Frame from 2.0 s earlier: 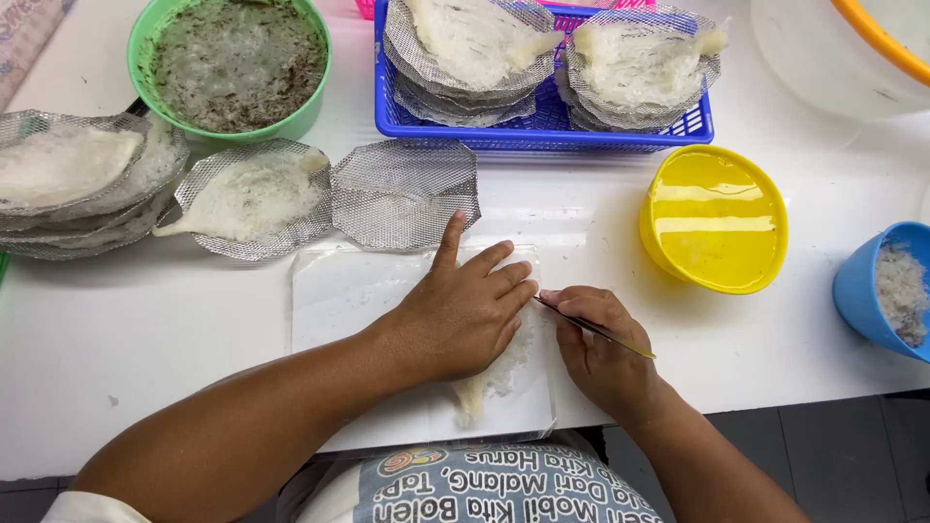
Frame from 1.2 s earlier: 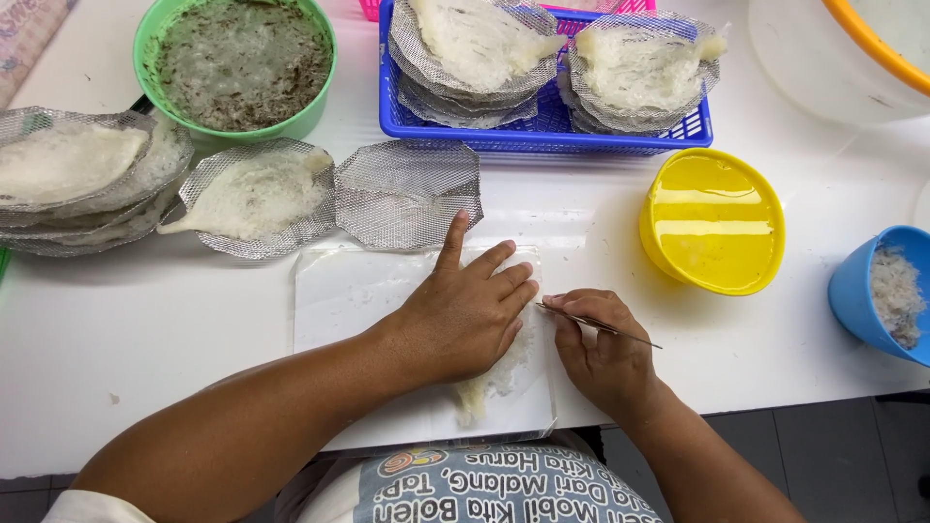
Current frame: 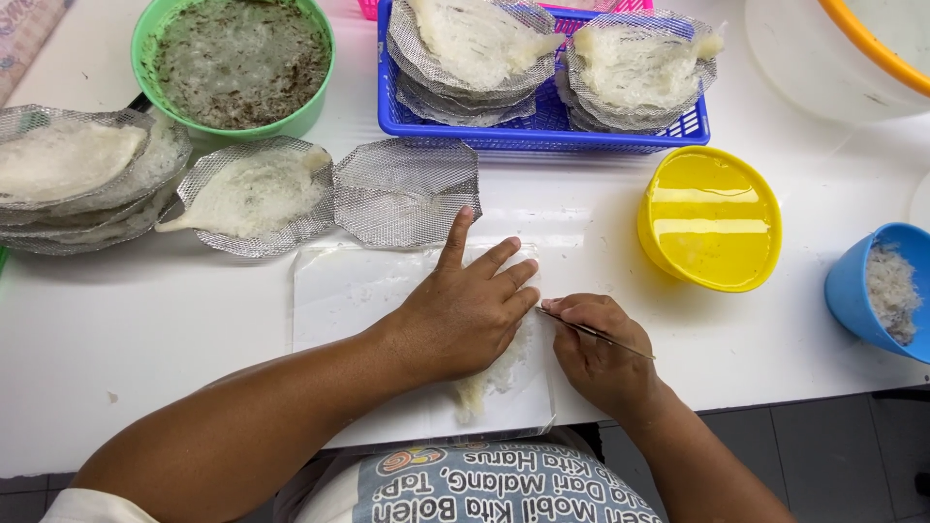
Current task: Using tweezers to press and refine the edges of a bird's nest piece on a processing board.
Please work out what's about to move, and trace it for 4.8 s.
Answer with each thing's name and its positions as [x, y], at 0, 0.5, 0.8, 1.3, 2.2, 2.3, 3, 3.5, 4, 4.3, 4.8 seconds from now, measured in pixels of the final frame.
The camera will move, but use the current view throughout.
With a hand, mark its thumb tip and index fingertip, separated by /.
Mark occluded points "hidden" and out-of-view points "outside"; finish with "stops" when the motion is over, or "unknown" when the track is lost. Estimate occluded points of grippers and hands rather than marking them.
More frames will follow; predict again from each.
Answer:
metal tweezers: [594, 333] [618, 332] [621, 332] [773, 284] [581, 305] [588, 305] [713, 332] [664, 289] [604, 290] [602, 276] [612, 287]
left hand: [524, 313]/[527, 296] [520, 311]/[526, 295] [521, 314]/[530, 294] [483, 303]/[499, 284] [490, 359]/[509, 308] [490, 358]/[509, 308] [491, 356]/[503, 316] [513, 336]/[514, 302] [489, 337]/[488, 321] [485, 337]/[486, 329] [486, 326]/[489, 327]
right hand: [558, 325]/[566, 316] [569, 324]/[588, 316] [573, 324]/[591, 318] [726, 273]/[732, 261] [542, 308]/[537, 291] [548, 306]/[553, 291] [642, 302]/[679, 309] [612, 290]/[619, 277] [566, 299]/[574, 281] [568, 290]/[578, 275] [569, 295]/[586, 275]

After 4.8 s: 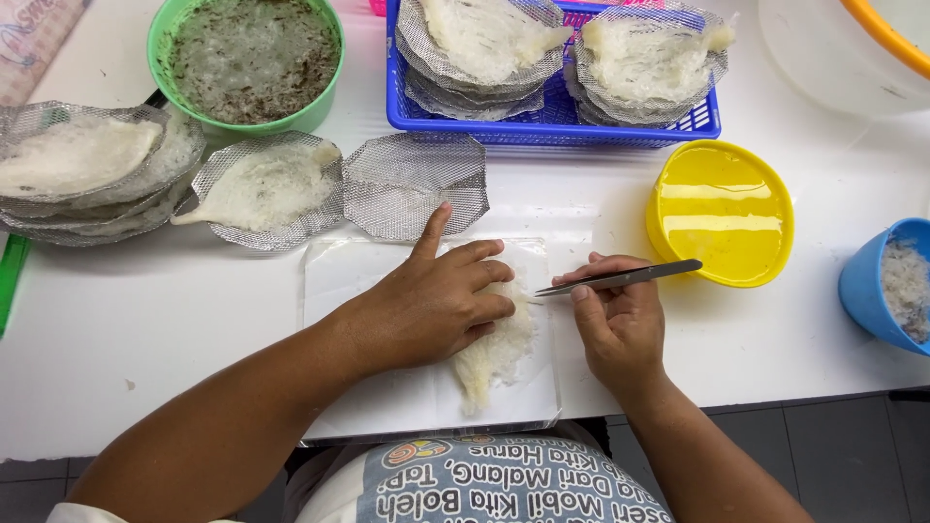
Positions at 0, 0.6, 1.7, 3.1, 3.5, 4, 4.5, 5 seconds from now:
metal tweezers: [619, 279] [623, 282] [623, 288] [602, 289] [622, 289] [833, 255] [645, 306] [572, 300]
cream bird's nest piece: [503, 337] [503, 337] [503, 337] [503, 337] [503, 337] [503, 337] [503, 337] [458, 329]
left hand: [492, 317]/[495, 318] [497, 323]/[505, 301] [505, 346]/[519, 303] [514, 360]/[528, 303] [514, 361]/[531, 305] [515, 337]/[530, 295] [517, 328]/[520, 300] [432, 290]/[423, 285]
right hand: [576, 287]/[592, 267] [582, 291]/[596, 274] [584, 297]/[597, 278] [564, 291]/[575, 276] [576, 288]/[587, 274] [800, 256]/[778, 252] [597, 301]/[615, 295] [532, 311]/[539, 295]

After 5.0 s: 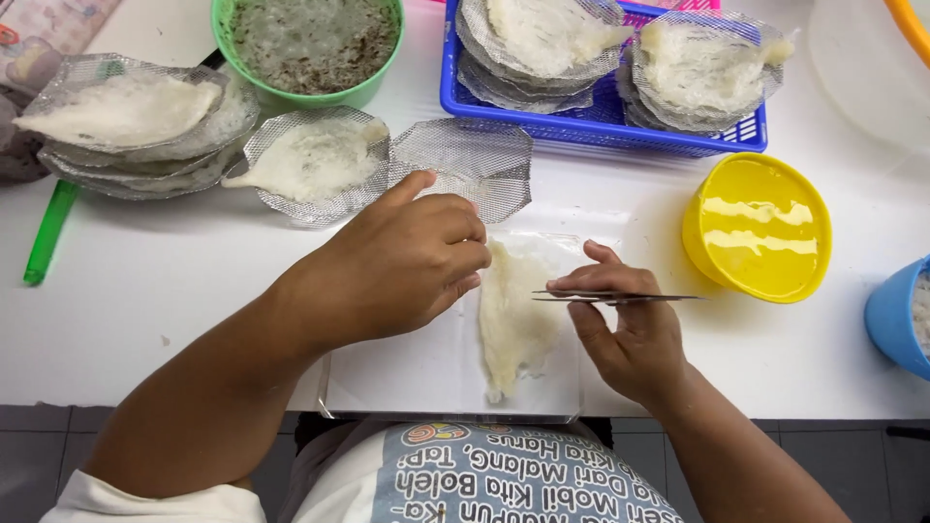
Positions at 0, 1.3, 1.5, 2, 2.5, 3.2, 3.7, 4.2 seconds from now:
metal tweezers: [616, 296] [622, 263] [662, 253] [625, 305] [732, 290] [656, 235] [675, 233] [660, 238]
cream bird's nest piece: [516, 312] [524, 315] [524, 315] [524, 315] [526, 326] [531, 307] [527, 302] [532, 290]
left hand: [476, 275]/[467, 269] [489, 324]/[512, 294] [502, 301]/[521, 294] [514, 288]/[535, 285] [537, 299]/[548, 273] [561, 236]/[598, 211] [534, 230]/[589, 191] [537, 198]/[568, 198]
right hand: [573, 305]/[584, 289] [578, 270]/[592, 252] [611, 259]/[630, 242] [582, 300]/[596, 292] [668, 271]/[708, 268] [616, 249]/[629, 229] [630, 235]/[648, 220] [618, 234]/[630, 225]

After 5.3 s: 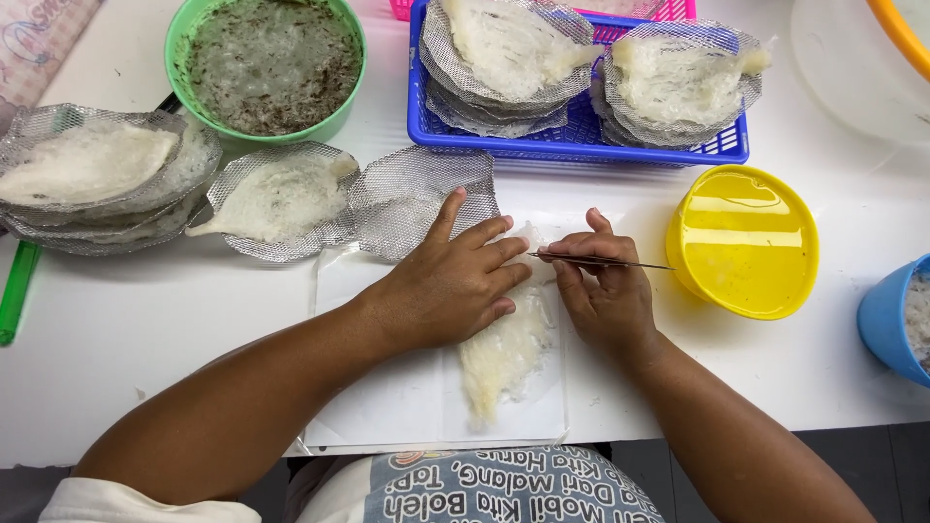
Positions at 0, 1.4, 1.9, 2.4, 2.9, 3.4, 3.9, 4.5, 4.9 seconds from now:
metal tweezers: [600, 261] [605, 274] [798, 256] [601, 310] [578, 312] [574, 313] [574, 310] [570, 316] [641, 336]
left hand: [514, 303]/[525, 271] [513, 300]/[524, 268] [506, 312]/[525, 279] [478, 371]/[507, 321] stops
right hand: [556, 257]/[575, 255] [555, 263]/[572, 268] [777, 249]/[775, 243] [555, 311]/[571, 304] [540, 314]/[551, 305] [537, 316]/[549, 307] [539, 314]/[547, 301] [534, 315]/[543, 309] [582, 324]/[608, 325]

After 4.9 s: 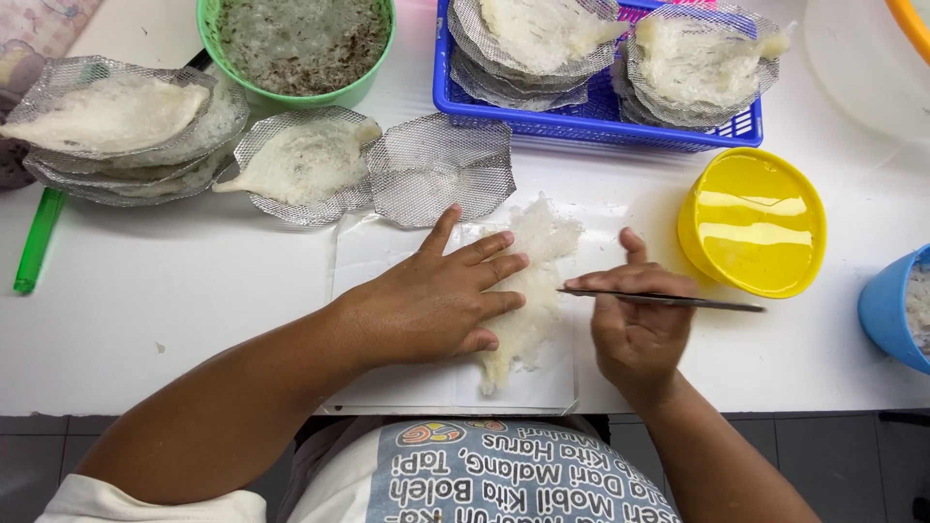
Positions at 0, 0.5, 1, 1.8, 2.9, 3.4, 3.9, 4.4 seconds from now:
metal tweezers: [661, 299] [752, 261] [608, 302] [593, 290] [598, 333] [740, 375] [673, 291] [677, 309]
cream bird's nest piece: [529, 295] [529, 295] [529, 295] [529, 295] [529, 295] [529, 295] [529, 295] [518, 322]
white laminated board: [453, 314] [453, 314] [453, 314] [453, 314] [453, 314] [453, 314] [453, 314] [443, 337]
left hand: [492, 347]/[518, 301] [483, 326]/[507, 289] [487, 352]/[514, 307] [488, 343]/[508, 297] [494, 380]/[520, 329] [489, 340]/[517, 299] [432, 410]/[458, 390] [428, 434]/[461, 417]
right hand: [600, 291]/[629, 287] [713, 247]/[717, 244] [562, 302]/[580, 293] [547, 286]/[563, 278] [553, 324]/[572, 322] [659, 327]/[710, 345] [676, 316]/[686, 287] [537, 227]/[535, 191]

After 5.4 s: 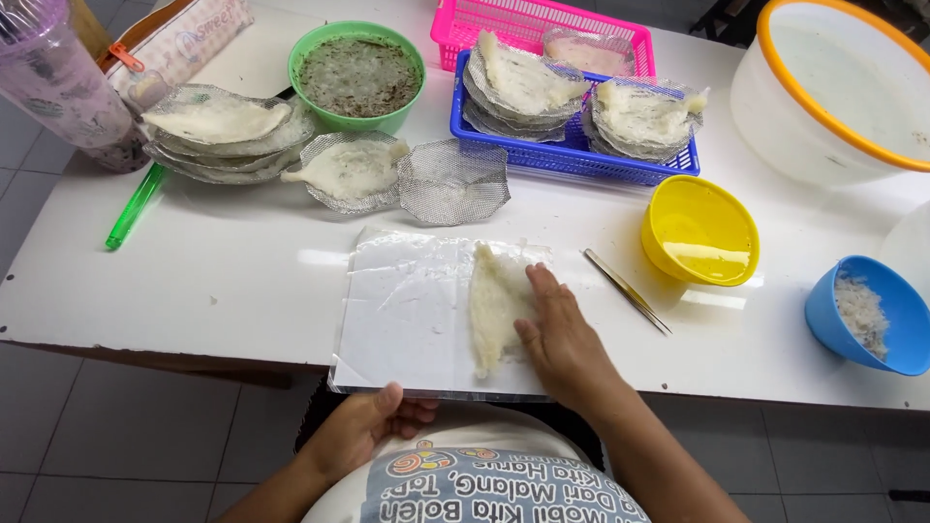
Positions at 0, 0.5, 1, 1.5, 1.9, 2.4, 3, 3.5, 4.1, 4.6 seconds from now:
cream bird's nest piece: [500, 308] [505, 308] [506, 309] [506, 284] [632, 314] [666, 278] [652, 275] [672, 268] [614, 279] [520, 315]
white laminated board: [440, 314] [445, 322] [444, 316] [451, 299] [565, 270] [511, 278] [491, 284] stops
wire mesh mold: [452, 182] [452, 182] [452, 182] [452, 182] [452, 182] [452, 182] [460, 174] [446, 144] [507, 312] [519, 326]
left hand: [395, 385]/[431, 404] [415, 387]/[439, 422] [432, 391]/[455, 415] [466, 367]/[504, 360] [571, 321]/[600, 340] [464, 345]/[498, 358] [420, 150]/[453, 113] [382, 128]/[415, 123] [501, 292]/[500, 253] [484, 279]/[527, 273]
right hand: [521, 321]/[529, 270] [525, 253]/[509, 245] [550, 292]/[543, 259] [496, 325]/[497, 264] [631, 280]/[550, 265] [714, 281]/[635, 235] [711, 270]/[644, 233] [722, 272]/[652, 218] [674, 264]/[590, 232] [548, 330]/[548, 267]

